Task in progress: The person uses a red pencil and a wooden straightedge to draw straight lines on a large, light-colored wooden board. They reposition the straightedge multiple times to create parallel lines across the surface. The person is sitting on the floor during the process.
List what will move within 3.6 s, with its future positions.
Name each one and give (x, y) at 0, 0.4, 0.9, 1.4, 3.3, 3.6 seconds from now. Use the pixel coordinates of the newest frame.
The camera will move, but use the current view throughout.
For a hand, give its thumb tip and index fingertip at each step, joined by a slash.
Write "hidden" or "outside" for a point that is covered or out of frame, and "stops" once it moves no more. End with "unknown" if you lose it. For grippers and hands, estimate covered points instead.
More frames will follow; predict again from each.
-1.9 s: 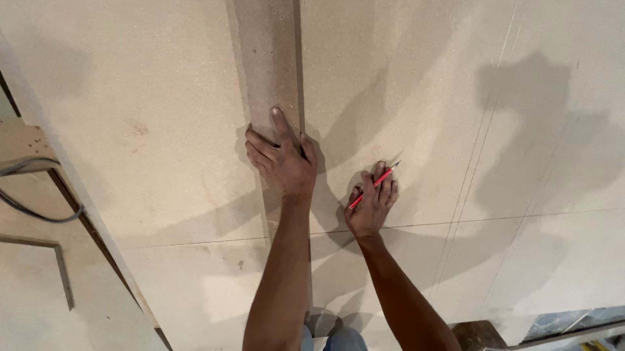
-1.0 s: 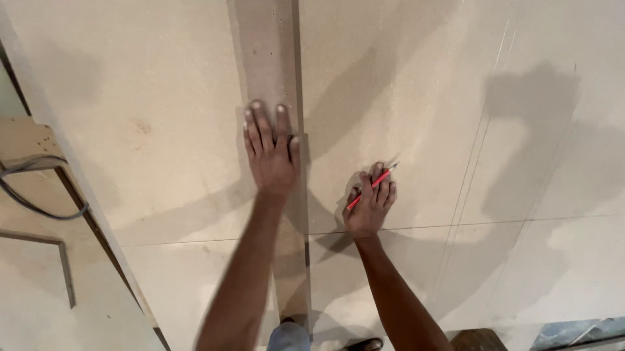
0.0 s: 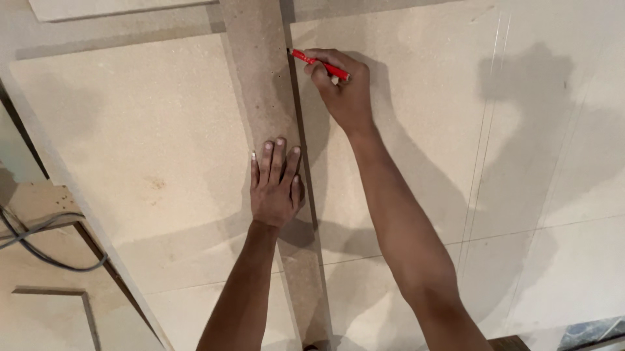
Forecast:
red pencil: (320, 64) (309, 50) (320, 167) (339, 316) (342, 297) (342, 299)
long wooden straightedge: (276, 171) (277, 171) (281, 177) (280, 176) (298, 262) (305, 300)
left hand: (295, 176)/(296, 147) (295, 175)/(296, 147) (292, 172)/(294, 143) (291, 168)/(293, 140) (312, 259)/(306, 238) (316, 293)/(311, 274)
right hand: (319, 68)/(308, 55) (309, 53)/(298, 28) (319, 170)/(313, 153) (338, 321)/(333, 306) (341, 298)/(334, 290) (339, 304)/(339, 297)

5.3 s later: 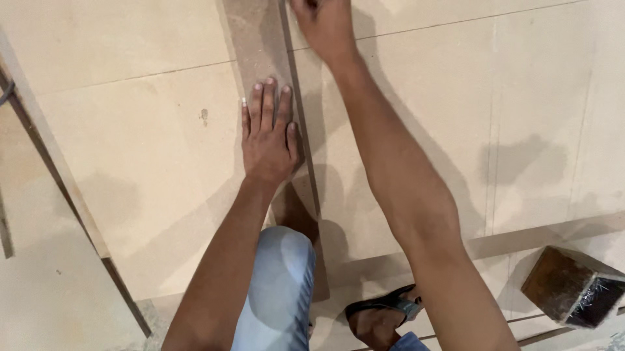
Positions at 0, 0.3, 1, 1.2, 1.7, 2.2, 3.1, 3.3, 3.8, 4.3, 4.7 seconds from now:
red pencil: hidden (322, 124) (345, 291) (354, 301) (322, 55) outside (371, 271) (333, 270) (342, 272) (343, 267) (345, 274)
long wooden straightedge: (262, 54) (274, 126) (285, 150) (286, 147) outside (307, 146) (270, 89) (265, 80) (276, 35) (275, 40) (292, 155)
left hand: (289, 127)/(284, 89) (291, 129)/(283, 98) (289, 124)/(285, 102) (290, 122)/(284, 98) (277, 28)/outside (331, 220)/(326, 184) (266, 168)/(253, 135) (267, 170)/(255, 139) (275, 176)/(266, 143) stops
right hand: outside/(301, 1) (319, 126)/(315, 123) (340, 288)/(334, 270) (347, 294)/(337, 276) (311, 55)/(301, 44) outside (361, 261)/(354, 258) (324, 264)/(322, 266) (330, 262)/(328, 264) (329, 257)/(330, 260) (332, 275)/(336, 262)

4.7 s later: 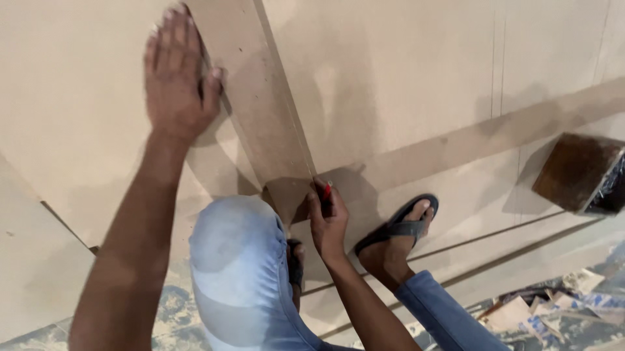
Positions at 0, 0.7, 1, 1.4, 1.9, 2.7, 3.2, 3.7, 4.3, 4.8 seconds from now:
red pencil: (327, 193) (326, 191) (329, 189) (330, 186) (350, 182) outside outside outside outside outside
long wooden straightedge: (234, 44) (242, 62) (244, 60) (229, 25) outside outside outside outside outside outside
left hand: (215, 70)/(189, 23) (217, 66)/(189, 22) (219, 63)/(189, 21) (220, 65)/(190, 18) (221, 55)/outside outside outside outside outside outside
right hand: (312, 195)/(316, 182) (312, 193)/(314, 179) (312, 191)/(313, 178) (314, 189)/(312, 175) (344, 181)/(336, 172) outside outside outside outside outside

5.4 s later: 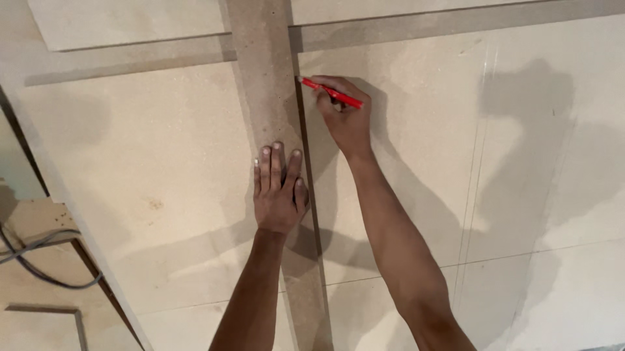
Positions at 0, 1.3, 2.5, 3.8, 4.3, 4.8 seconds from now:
red pencil: (331, 93) hidden (312, 80) (319, 86) (326, 157) (339, 298)
long wooden straightedge: (280, 180) (288, 198) (280, 183) (280, 183) (285, 191) (293, 240)
left hand: (297, 182)/(297, 153) (299, 177)/(297, 150) (294, 177)/(295, 149) (294, 175)/(295, 146) (295, 172)/(292, 145) (311, 228)/(302, 206)

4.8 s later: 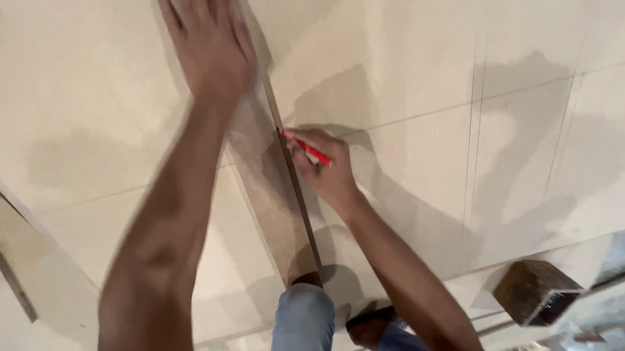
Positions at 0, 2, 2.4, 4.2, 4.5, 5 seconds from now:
red pencil: (307, 148) (346, 307) (324, 184) (344, 304) (324, 194) (327, 195)
long wooden straightedge: (229, 68) (282, 198) (265, 156) hidden (264, 158) (275, 184)
left hand: (254, 47)/(232, 1) (283, 179)/(277, 155) (284, 180)/(271, 148) unknown
right hand: (299, 140)/(289, 125) (339, 312)/(332, 298) (314, 189)/(308, 184) (339, 307)/(332, 295) (316, 200)/(310, 198) (315, 198)/(309, 193)

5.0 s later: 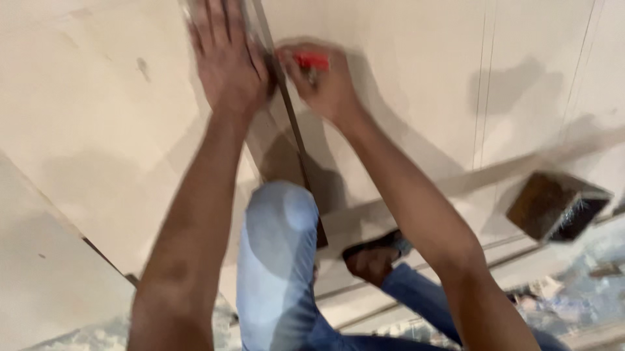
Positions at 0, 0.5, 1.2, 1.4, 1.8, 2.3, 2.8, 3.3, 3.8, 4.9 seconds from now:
red pencil: (305, 59) (354, 197) outside outside outside (349, 220) (382, 240) (345, 163) (328, 138) (324, 132)
long wooden straightedge: (239, 49) (235, 52) outside (272, 43) (290, 60) (261, 57) (237, 55) outside outside outside
left hand: (250, 40)/outside (241, 16)/outside outside (294, 69)/(288, 23) (312, 77)/(307, 32) unknown
right hand: (291, 64)/(283, 59) (346, 200)/(337, 190) outside outside outside (340, 210)/(335, 195) (376, 228)/(371, 218) (338, 171)/(337, 148) (321, 162)/(325, 131) (310, 155)/(326, 120)

